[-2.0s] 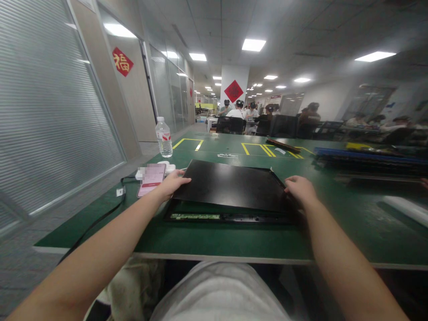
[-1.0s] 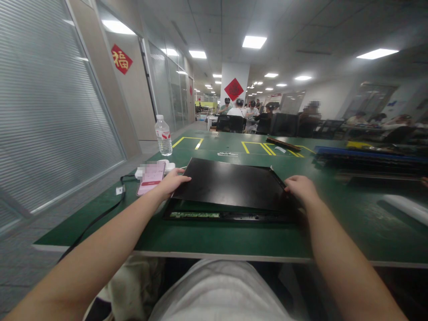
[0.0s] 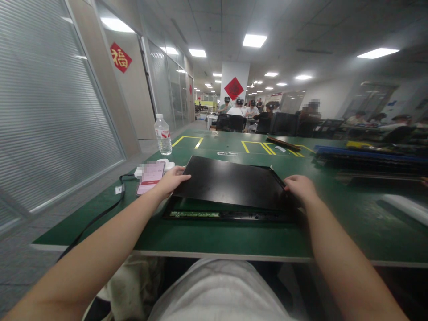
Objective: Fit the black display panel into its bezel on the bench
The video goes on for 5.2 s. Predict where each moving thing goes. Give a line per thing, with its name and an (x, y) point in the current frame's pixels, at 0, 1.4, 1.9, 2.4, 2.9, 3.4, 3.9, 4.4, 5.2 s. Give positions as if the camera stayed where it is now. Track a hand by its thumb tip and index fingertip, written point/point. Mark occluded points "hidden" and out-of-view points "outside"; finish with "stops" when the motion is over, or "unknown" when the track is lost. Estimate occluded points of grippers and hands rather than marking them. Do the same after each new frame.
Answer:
left hand: (194, 177)/(189, 171) (185, 184)/(186, 185) (182, 184)/(186, 187) (183, 183)/(186, 188) (193, 189)/(193, 178) (188, 207)/(200, 185) (180, 210)/(199, 185) (181, 209)/(201, 186) (180, 206)/(200, 188)
right hand: (286, 183)/(284, 183) (285, 182)/(283, 182) (285, 181)/(283, 182) (285, 182)/(283, 183) (285, 183)/(281, 182) (276, 189)/(268, 183) stops

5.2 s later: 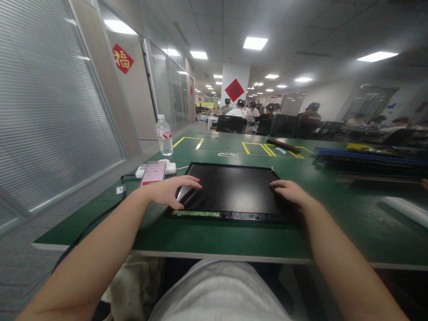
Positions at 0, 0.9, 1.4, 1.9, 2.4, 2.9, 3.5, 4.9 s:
left hand: (181, 206)/(201, 189) (179, 186)/(187, 185) (179, 188)/(190, 184) (180, 186)/(188, 183) (182, 186)/(190, 178) (184, 183)/(191, 168) (187, 176)/(188, 169) (195, 177)/(193, 170)
right hand: (277, 190)/(268, 186) (285, 193)/(280, 189) (288, 193)/(280, 188) (288, 193)/(280, 188) (287, 191)/(281, 186) (287, 192)/(280, 188) stops

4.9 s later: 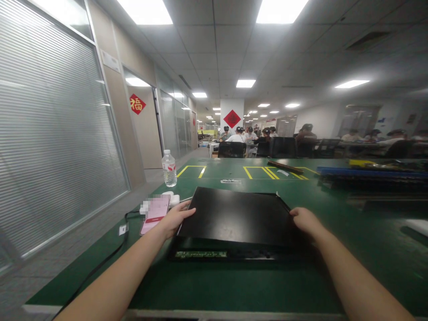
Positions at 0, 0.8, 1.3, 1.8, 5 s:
black display panel: (238, 217) (236, 198) (272, 194) (306, 190) hidden
left hand: (199, 211)/(197, 202) (186, 194)/(188, 185) (196, 204)/(199, 202) (201, 228)/(202, 215) (200, 215)/(201, 207)

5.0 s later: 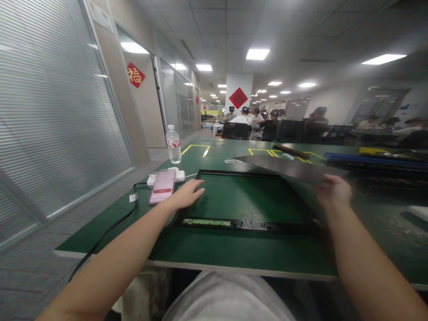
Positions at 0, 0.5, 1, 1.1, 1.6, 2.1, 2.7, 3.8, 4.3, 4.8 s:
black display panel: hidden hidden (240, 176) (240, 177) (239, 180) (238, 181) (239, 185) (241, 187) stops
left hand: (205, 189)/(206, 182) (198, 173)/(199, 174) (190, 173)/(191, 168) (190, 173)/(191, 166) (194, 179)/(196, 172) (195, 178)/(192, 173) (199, 182)/(194, 175) (202, 185)/(198, 183) (202, 187)/(201, 184) (204, 189)/(205, 183)

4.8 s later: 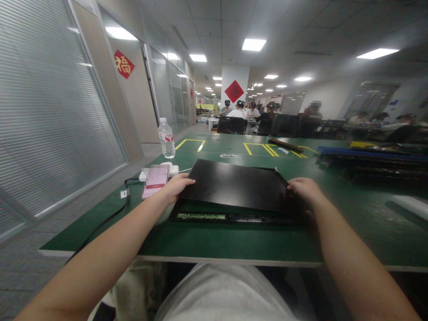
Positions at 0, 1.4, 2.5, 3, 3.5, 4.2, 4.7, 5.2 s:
left hand: (198, 184)/(199, 178) (196, 189)/(195, 184) (186, 187)/(191, 190) stops

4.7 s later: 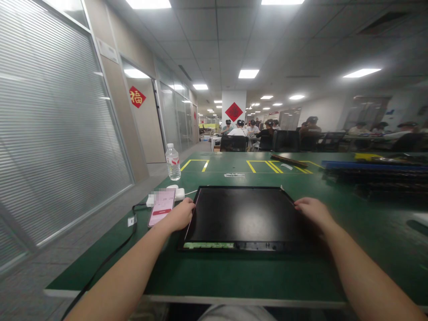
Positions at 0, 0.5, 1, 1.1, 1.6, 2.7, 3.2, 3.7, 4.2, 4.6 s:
left hand: (191, 210)/(197, 212) (193, 210)/(197, 211) (195, 213)/(200, 206) (199, 215)/(202, 205) (199, 239)/(210, 214) (198, 238)/(214, 217) (193, 212)/(201, 208) (192, 214)/(202, 210) (188, 215)/(201, 211) (190, 215)/(198, 214)

